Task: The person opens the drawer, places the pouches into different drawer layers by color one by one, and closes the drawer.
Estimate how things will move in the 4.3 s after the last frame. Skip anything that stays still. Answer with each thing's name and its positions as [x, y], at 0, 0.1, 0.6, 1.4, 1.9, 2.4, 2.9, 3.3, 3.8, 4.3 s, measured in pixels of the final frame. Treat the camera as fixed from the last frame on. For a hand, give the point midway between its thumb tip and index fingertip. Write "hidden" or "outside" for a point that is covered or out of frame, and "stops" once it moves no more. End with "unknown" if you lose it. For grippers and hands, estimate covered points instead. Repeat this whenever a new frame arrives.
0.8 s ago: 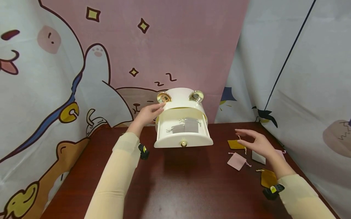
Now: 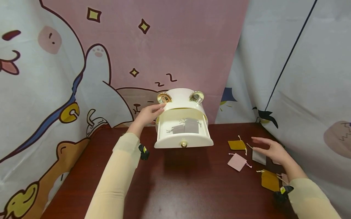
gray drawstring pouch: [259, 158] [259, 158] [259, 158] [259, 158] [259, 158] [259, 156] [260, 156] [258, 157] [255, 154] [253, 147]
right hand: [257, 144] [258, 144] [263, 148] [263, 150] [263, 151] [263, 151] [262, 151] [263, 151] [262, 147] [261, 139]

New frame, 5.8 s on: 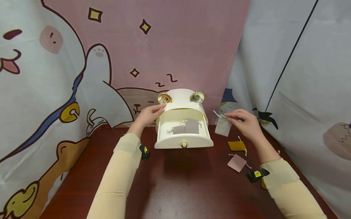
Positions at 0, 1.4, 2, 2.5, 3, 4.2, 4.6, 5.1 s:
gray drawstring pouch: [223, 126] [191, 120] [182, 120] [177, 123] stops
right hand: [231, 117] [195, 111] [184, 110] [186, 111] [196, 116] [200, 139] [194, 147] [189, 148]

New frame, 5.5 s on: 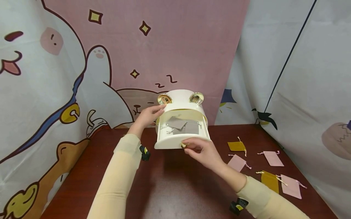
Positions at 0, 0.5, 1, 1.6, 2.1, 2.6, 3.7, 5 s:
white arched drawer with gold knob: [183, 133] [182, 129] [181, 123] [181, 119] stops
right hand: [188, 148] [187, 139] [185, 129] [185, 122] [185, 120] [185, 119] [189, 130] [184, 133]

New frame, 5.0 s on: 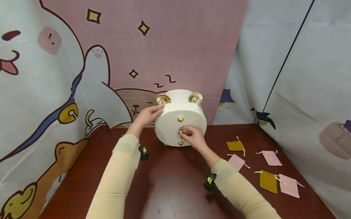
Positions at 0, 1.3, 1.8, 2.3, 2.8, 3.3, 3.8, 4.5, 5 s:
white rectangular drawer with gold knob: [180, 132] [181, 137] [182, 139] [182, 143] stops
right hand: [183, 133] [184, 145] [184, 150] [185, 156] [184, 160] [185, 162] [197, 161] [225, 159] [239, 155]

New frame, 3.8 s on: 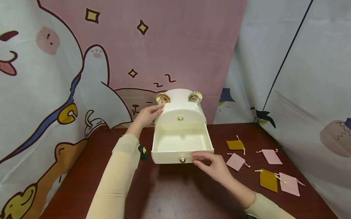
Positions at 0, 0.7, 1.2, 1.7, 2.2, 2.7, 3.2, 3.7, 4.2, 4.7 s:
pink drawstring pouch: [236, 162] [236, 162] [236, 162] [236, 162] [236, 162] [235, 162] [235, 162] [235, 163] [233, 154] [230, 143]
right hand: [197, 160] [226, 158] [239, 154] [243, 154] [242, 155] [241, 157] [241, 157] [240, 155] [240, 146] [237, 134]

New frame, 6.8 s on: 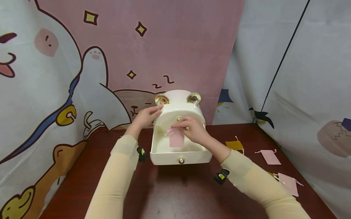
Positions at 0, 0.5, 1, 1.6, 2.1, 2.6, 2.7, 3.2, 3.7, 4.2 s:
pink drawstring pouch: [177, 137] [174, 138] [172, 147] stops
right hand: [178, 128] [175, 128] [176, 129] [199, 133] [221, 137] [240, 144] [244, 145] [264, 152] [277, 162] [284, 171]

